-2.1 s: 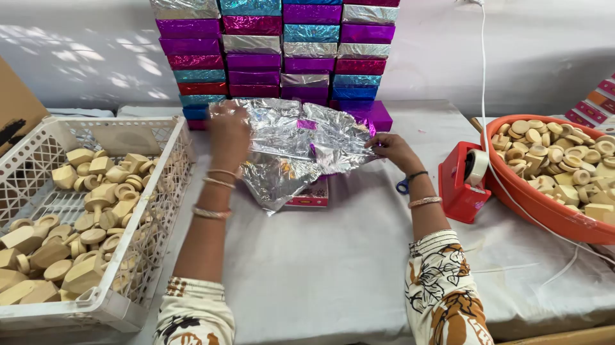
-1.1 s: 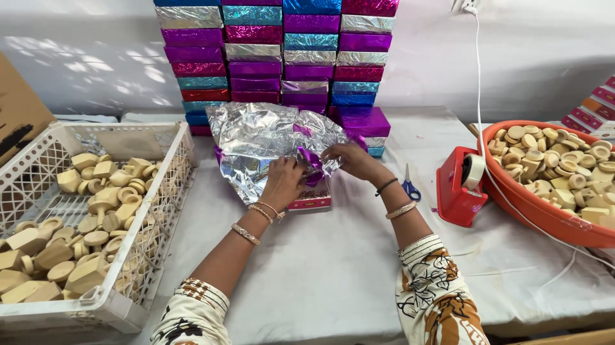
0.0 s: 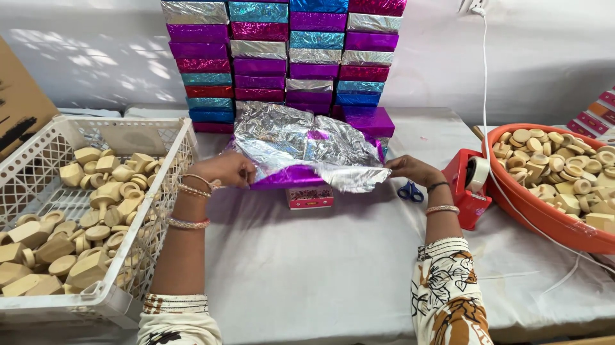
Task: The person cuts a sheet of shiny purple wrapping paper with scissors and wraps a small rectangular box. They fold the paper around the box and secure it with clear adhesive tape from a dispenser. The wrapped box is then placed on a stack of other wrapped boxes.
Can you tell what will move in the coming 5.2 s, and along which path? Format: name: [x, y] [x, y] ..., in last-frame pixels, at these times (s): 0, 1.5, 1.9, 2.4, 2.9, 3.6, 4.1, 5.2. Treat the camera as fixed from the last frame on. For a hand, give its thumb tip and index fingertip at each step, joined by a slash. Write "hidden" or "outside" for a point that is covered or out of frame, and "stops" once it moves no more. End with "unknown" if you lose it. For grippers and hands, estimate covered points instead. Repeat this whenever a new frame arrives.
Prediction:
purple and silver foil wrapping sheet: [303, 149] [305, 205] [304, 197] [302, 184] [300, 176] [295, 183] [288, 171] [280, 170]
left hand: [246, 187]/[250, 181] [328, 314]/[348, 285] [273, 262]/[265, 244] [274, 239]/[246, 215] [275, 228]/[249, 204] [235, 217]/[236, 197] [212, 183]/[205, 165] [204, 165]/[200, 154]
right hand: [387, 177]/[379, 174] [348, 156]/[352, 155] [343, 156]/[352, 162] [342, 145]/[342, 149] [352, 129]/[345, 134] [352, 135]/[357, 128] [355, 139]/[349, 126] [351, 140]/[349, 131]

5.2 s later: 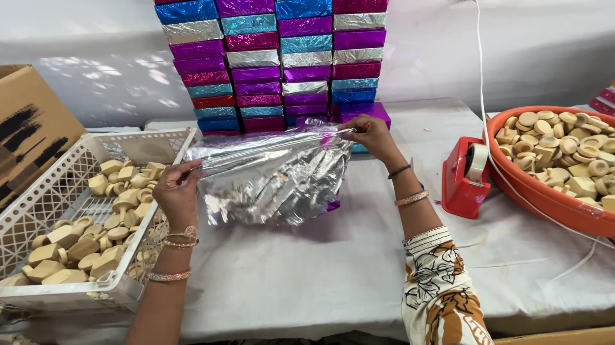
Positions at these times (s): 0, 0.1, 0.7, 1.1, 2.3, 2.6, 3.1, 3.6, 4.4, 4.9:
purple and silver foil wrapping sheet: [274, 171] [271, 163] [271, 149] [273, 155] [296, 118] [299, 128] [301, 132] [291, 139] [288, 148] [286, 151]
left hand: [201, 170]/[197, 160] [198, 168]/[195, 160] [178, 150]/[175, 149] [172, 136]/[167, 141] [224, 109]/[225, 103] [228, 99]/[237, 96] [253, 111]/[244, 114] [228, 113]/[222, 112] [301, 117]/[291, 115] [317, 126]/[310, 121]
right hand: [344, 137]/[340, 127] [343, 135]/[342, 127] [346, 115]/[345, 113] [351, 127]/[345, 124] [361, 115]/[358, 109] [353, 119]/[355, 100] [347, 126]/[353, 98] [339, 129]/[345, 101] [332, 136]/[334, 105] [331, 135]/[338, 105]

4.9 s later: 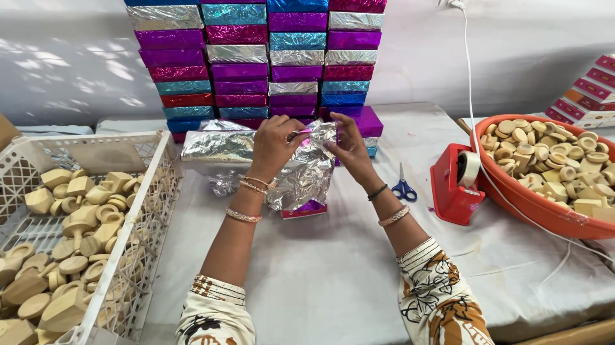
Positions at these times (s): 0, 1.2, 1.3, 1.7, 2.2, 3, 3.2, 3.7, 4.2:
purple and silver foil wrapping sheet: [274, 163] [272, 165] [272, 164] [268, 173] [266, 175] [267, 174] [267, 175] [266, 164] [265, 168]
blue-handled scissors: [403, 185] [403, 185] [403, 185] [398, 182] [397, 170] [363, 183] [367, 181] [355, 176] [353, 171]
left hand: [310, 136]/[302, 130] [313, 144]/[312, 138] [314, 147]/[313, 141] [312, 152]/[312, 146] [301, 156]/[305, 154] [299, 152]/[303, 147] [297, 149]/[299, 145] [308, 160]/[312, 155] [312, 162]/[316, 155]
right hand: [324, 145]/[332, 113] [365, 121]/[354, 124] [368, 128]/[363, 134] [398, 184]/[404, 181] [402, 181]/[396, 164] [391, 191]/[360, 196] [392, 191]/[363, 197] [375, 188]/[353, 190] [370, 186]/[351, 182]

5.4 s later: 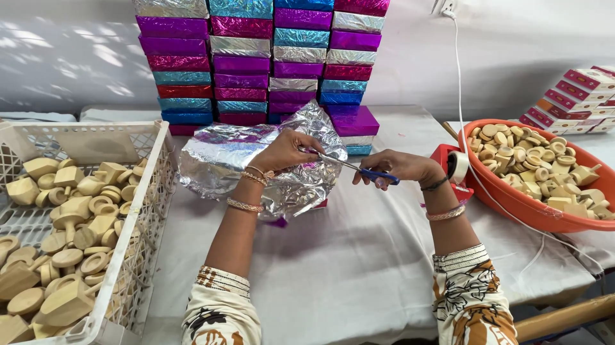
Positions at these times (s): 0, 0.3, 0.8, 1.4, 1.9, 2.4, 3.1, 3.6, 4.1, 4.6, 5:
purple and silver foil wrapping sheet: [266, 163] [268, 163] [269, 163] [267, 166] [272, 168] [276, 170] [282, 167] [286, 164] [282, 169] stops
left hand: [319, 160]/[323, 153] [321, 162]/[322, 155] [323, 161]/[324, 155] [322, 167]/[323, 160] [321, 168]/[324, 158] [329, 169]/[328, 162] [329, 174]/[325, 166] [332, 177]/[326, 168] [317, 171]/[313, 161] [324, 171]/[319, 160] [327, 172]/[326, 163]
right hand: [373, 186]/[357, 183] [371, 192]/[356, 185] [372, 183]/[354, 183] [366, 194]/[350, 184] [363, 189]/[349, 179] [360, 193]/[353, 183] [363, 195]/[355, 186] [361, 195]/[352, 186] [363, 195]/[355, 185] [359, 196]/[351, 185] [358, 195]/[352, 183]

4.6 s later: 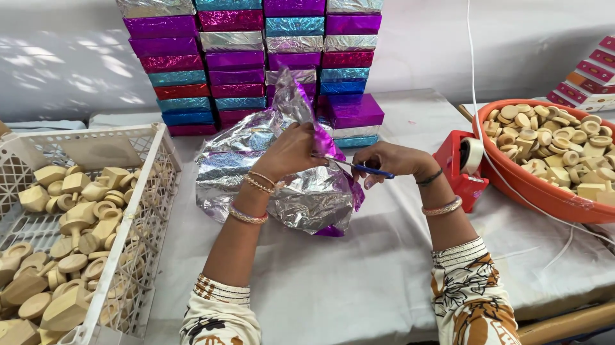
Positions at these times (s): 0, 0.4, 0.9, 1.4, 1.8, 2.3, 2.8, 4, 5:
purple and silver foil wrapping sheet: [282, 165] [281, 166] [286, 172] [286, 171] [290, 162] [288, 154] [295, 156] [299, 154] [292, 158]
blue-handled scissors: [354, 166] [352, 165] [366, 141] [341, 146] [348, 143] [348, 134] [351, 135] [349, 135] [341, 142]
left hand: [326, 166]/[321, 155] [329, 166]/[328, 157] [327, 160]/[323, 151] [324, 156]/[321, 145] [275, 144]/[269, 134] [236, 118]/[229, 111] [240, 109]/[247, 95] [255, 110]/[264, 101] [283, 123]/[293, 121]
right hand: [363, 190]/[355, 178] [362, 189]/[356, 176] [357, 170]/[355, 150] [333, 153]/[338, 137] [344, 147]/[347, 133] [343, 150]/[349, 135] [343, 150]/[349, 137] [343, 154]/[347, 140] [335, 160]/[337, 146]

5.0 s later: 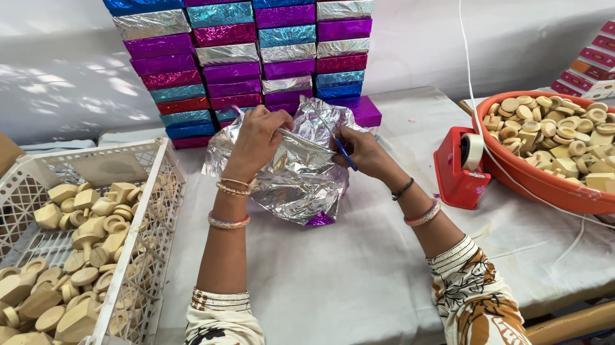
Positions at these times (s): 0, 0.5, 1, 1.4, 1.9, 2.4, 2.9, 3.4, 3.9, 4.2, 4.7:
purple and silver foil wrapping sheet: [290, 163] [291, 166] [280, 170] [283, 173] [290, 180] [292, 189] [294, 189] [284, 183] [278, 162] [269, 166] [254, 211]
blue-handled scissors: [338, 144] [334, 145] [362, 161] [375, 164] [358, 167] [353, 167] [353, 166] [351, 166] [354, 167] [348, 172] [314, 192]
left hand: [279, 129]/[288, 127] [310, 162]/[306, 148] [303, 161]/[301, 155] [303, 163]/[300, 156] [307, 166]/[306, 159] [305, 166]/[305, 156] [306, 165]/[305, 155] [308, 162]/[308, 153] [303, 143]/[302, 137] [305, 161]/[303, 156] [276, 190]/[278, 183]
right hand: [333, 162]/[334, 148] [329, 164]/[331, 152] [367, 183]/[360, 161] [384, 188]/[376, 174] [370, 191]/[359, 178] [363, 190]/[353, 177] [363, 190]/[356, 178] [360, 191]/[356, 179] [366, 191]/[356, 180] [356, 197]/[346, 182] [328, 213]/[316, 195]

